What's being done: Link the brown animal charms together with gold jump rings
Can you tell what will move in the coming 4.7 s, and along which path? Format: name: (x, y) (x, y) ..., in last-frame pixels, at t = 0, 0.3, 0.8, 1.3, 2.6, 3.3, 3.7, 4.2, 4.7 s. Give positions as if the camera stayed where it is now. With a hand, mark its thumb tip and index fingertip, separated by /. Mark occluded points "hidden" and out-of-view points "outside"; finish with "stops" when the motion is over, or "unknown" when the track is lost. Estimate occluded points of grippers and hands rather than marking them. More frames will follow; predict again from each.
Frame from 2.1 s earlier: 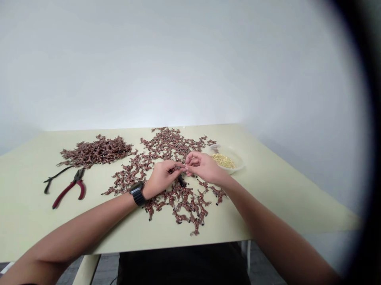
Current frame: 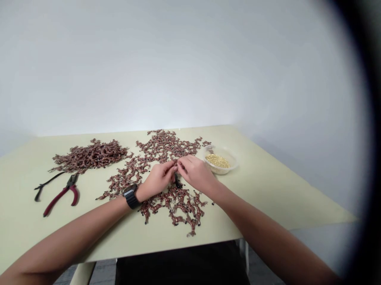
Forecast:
left hand: (177, 167)/(177, 174) (175, 169)/(180, 162) (179, 169)/(178, 176) (178, 170)/(179, 169) (180, 167)/(180, 176) (181, 167)/(179, 177) (180, 167)/(179, 178) (181, 168)/(179, 177) (177, 170)/(181, 169)

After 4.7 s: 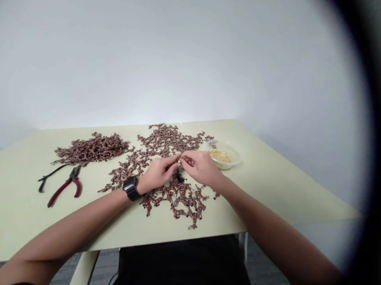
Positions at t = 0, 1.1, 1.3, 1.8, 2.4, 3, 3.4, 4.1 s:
black-handled pliers: (180, 177) (180, 177) (180, 177) (180, 177) (180, 177) (180, 177) (180, 177) (184, 162)
brown animal charm: (178, 161) (177, 160) (177, 160) (178, 160) (178, 160) (177, 158) (178, 159) (164, 151)
left hand: (179, 164)/(183, 163) (180, 161)/(179, 171) (182, 162)/(180, 171) (181, 160)/(179, 171) (182, 161)/(180, 173) (181, 160)/(181, 167) (182, 160)/(181, 170) (168, 149)/(166, 152)
right hand: (183, 160)/(185, 167) (183, 159)/(181, 163) (182, 157)/(181, 162) (183, 158)/(181, 162) (182, 157)/(183, 164) (183, 153)/(184, 160) (184, 157)/(181, 159) (183, 163)/(189, 168)

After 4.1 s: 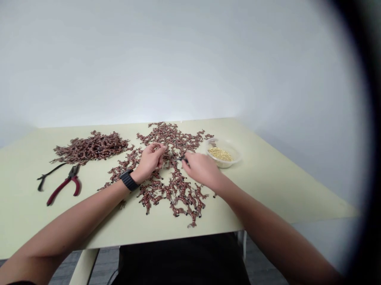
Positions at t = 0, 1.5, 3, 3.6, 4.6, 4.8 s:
black-handled pliers: (183, 160) (185, 148) (174, 153) (184, 149) (177, 168) (178, 168)
left hand: (167, 147)/(166, 150) (171, 149)/(176, 151) (168, 153)/(172, 141) (170, 147)/(176, 144) (170, 147)/(175, 145) (168, 147)/(172, 145)
right hand: (182, 161)/(189, 166) (184, 152)/(186, 147) (178, 155)/(181, 165) (184, 151)/(187, 154) (171, 173)/(174, 160) (199, 143)/(197, 146)

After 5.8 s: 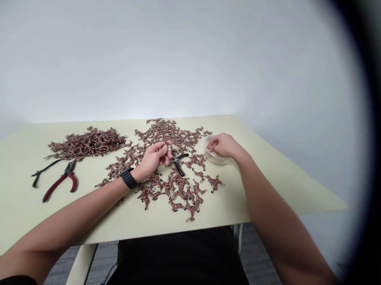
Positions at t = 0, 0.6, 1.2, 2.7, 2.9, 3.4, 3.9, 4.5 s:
brown animal charm: (167, 146) (174, 149) (174, 154) (173, 155) (174, 154) stops
gold jump ring: (208, 147) (186, 142) (177, 151) (177, 153) (178, 153) (178, 149) (178, 149) hidden
left hand: (169, 147)/(173, 148) (177, 151)/(178, 151) (173, 158)/(180, 151) (175, 155)/(177, 159) (176, 155)/(178, 157) (178, 153)/(179, 160) (180, 156)/(178, 161) (180, 158)/(178, 162)
right hand: (215, 150)/(209, 149) (192, 141)/(190, 138) (178, 153)/(176, 150) (177, 154)/(178, 157) (178, 153)/(179, 158) (180, 150)/(182, 152) (181, 151)/(180, 153) (181, 153)/(180, 155)

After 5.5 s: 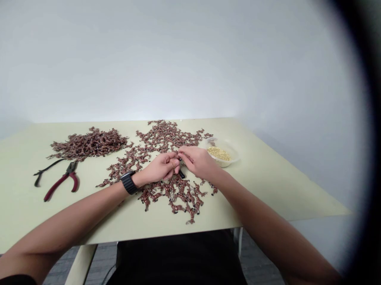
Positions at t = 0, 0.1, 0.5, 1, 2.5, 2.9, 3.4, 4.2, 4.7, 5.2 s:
black-handled pliers: (181, 172) (181, 172) (181, 172) (181, 172) (181, 172) (181, 172) (180, 164) (169, 160) stops
brown animal charm: (177, 157) (177, 157) (177, 158) (177, 158) (176, 156) (177, 157) (159, 153) (163, 162) stops
left hand: (181, 160)/(178, 168) (181, 161)/(178, 169) (181, 162)/(178, 167) (180, 162)/(178, 167) (180, 159)/(175, 167) (173, 162)/(179, 152) (165, 153)/(163, 156) (167, 162)/(163, 177) (166, 160)/(157, 176) (167, 162)/(161, 176)
right hand: (183, 155)/(180, 158) (183, 156)/(180, 159) (181, 154)/(183, 159) (180, 154)/(182, 158) (182, 154)/(181, 158) (179, 156)/(185, 160) (178, 171)/(187, 174) (175, 154)/(176, 155) (166, 171)/(172, 152) (169, 164)/(173, 162)

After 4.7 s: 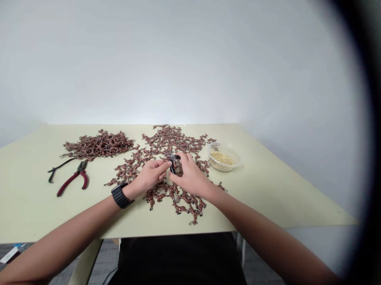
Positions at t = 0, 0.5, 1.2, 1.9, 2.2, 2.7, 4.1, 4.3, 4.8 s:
black-handled pliers: (174, 162) (175, 163) (181, 160) stops
left hand: (171, 162)/(162, 177) (172, 164)/(166, 177) (170, 157)/(170, 165) (170, 159)/(167, 168) (169, 159)/(167, 168) (170, 160)/(173, 164) stops
right hand: (170, 172)/(176, 155) (174, 166)/(177, 165) (180, 162)/(182, 157) (179, 164)/(180, 158) (180, 164)/(179, 158) (178, 164)/(182, 164) stops

